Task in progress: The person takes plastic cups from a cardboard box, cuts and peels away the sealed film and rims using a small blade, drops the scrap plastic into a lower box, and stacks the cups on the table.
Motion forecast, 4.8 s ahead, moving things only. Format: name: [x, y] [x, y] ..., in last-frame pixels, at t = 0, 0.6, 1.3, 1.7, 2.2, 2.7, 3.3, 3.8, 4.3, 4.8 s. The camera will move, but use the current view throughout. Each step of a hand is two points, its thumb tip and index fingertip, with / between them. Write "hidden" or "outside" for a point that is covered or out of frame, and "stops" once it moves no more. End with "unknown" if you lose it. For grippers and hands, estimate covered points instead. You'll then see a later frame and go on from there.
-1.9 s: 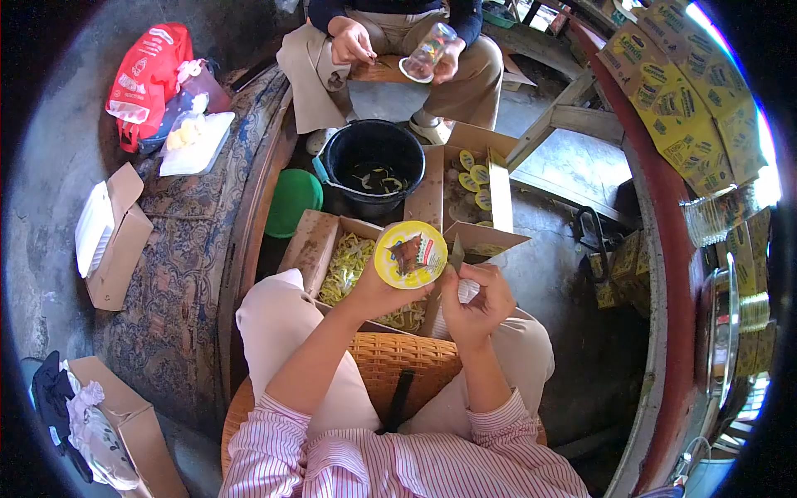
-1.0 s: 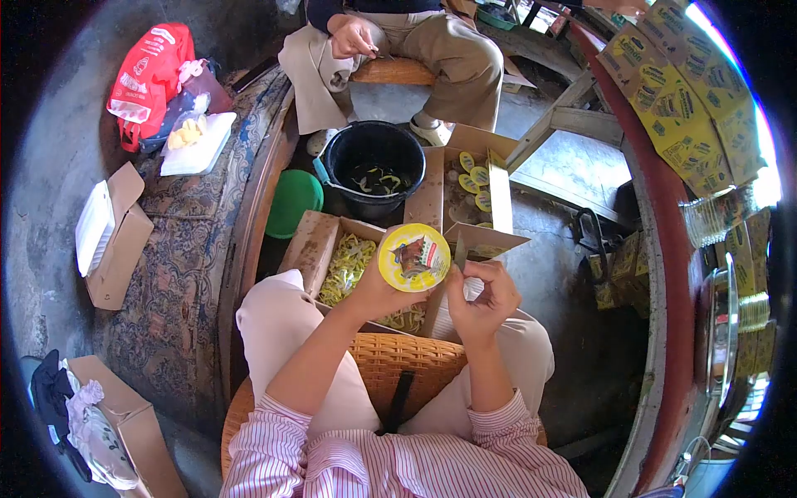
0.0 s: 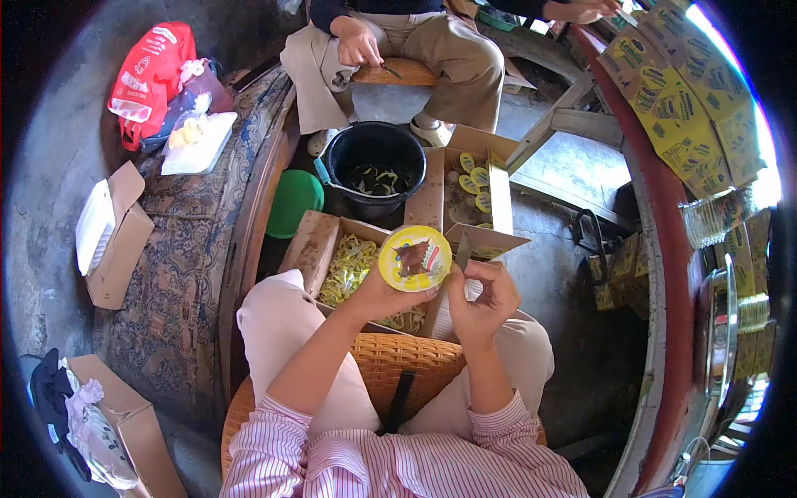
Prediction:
left hand: [434, 292]/[426, 238] [432, 299]/[426, 240] [431, 296]/[425, 240] [424, 303]/[425, 242] [426, 301]/[424, 239] [439, 283]/[430, 233] [435, 273]/[429, 235] [439, 280]/[427, 234] [434, 283]/[427, 235] [436, 291]/[430, 240]

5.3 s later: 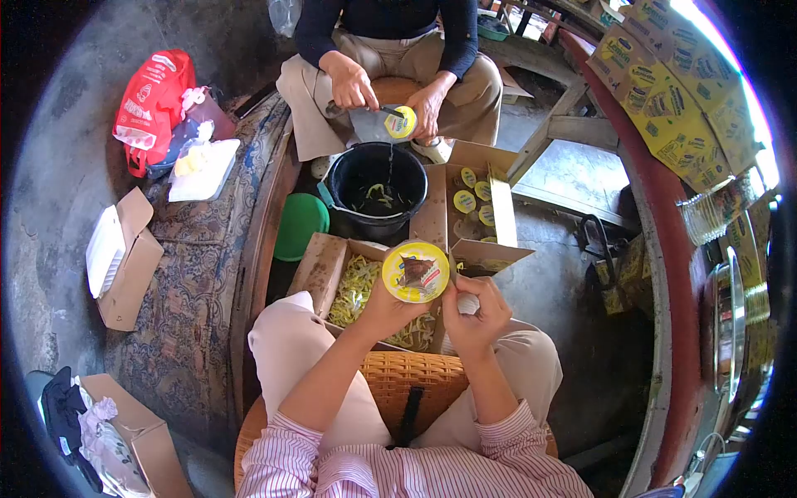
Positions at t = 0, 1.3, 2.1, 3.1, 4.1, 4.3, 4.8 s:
plastic cup with torn yellow film lid: [416, 271] [415, 278] [413, 289] [419, 282] [411, 290] [413, 283] [414, 277]
left hand: [437, 297]/[426, 253] [429, 310]/[425, 257] [429, 322]/[429, 273] [438, 308]/[429, 263] [420, 326]/[423, 268] [433, 313]/[421, 259] [435, 306]/[422, 255]

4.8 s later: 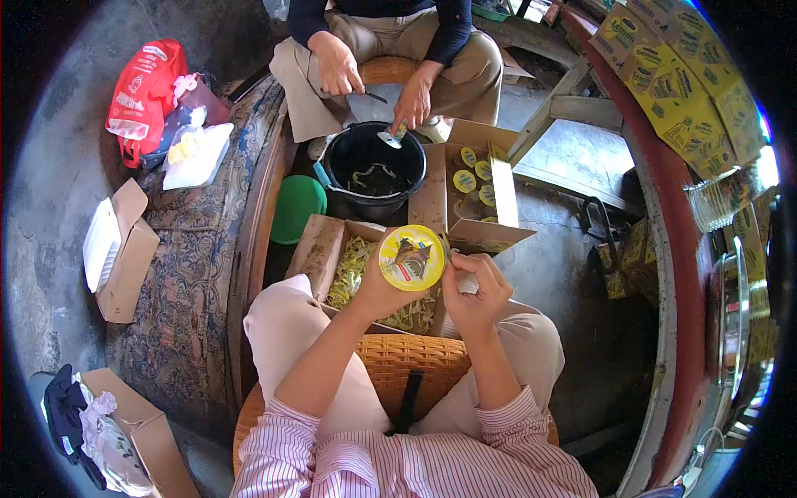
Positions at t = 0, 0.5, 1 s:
left hand: [433, 287]/[419, 235] [431, 299]/[422, 241] [417, 284]/[406, 231]

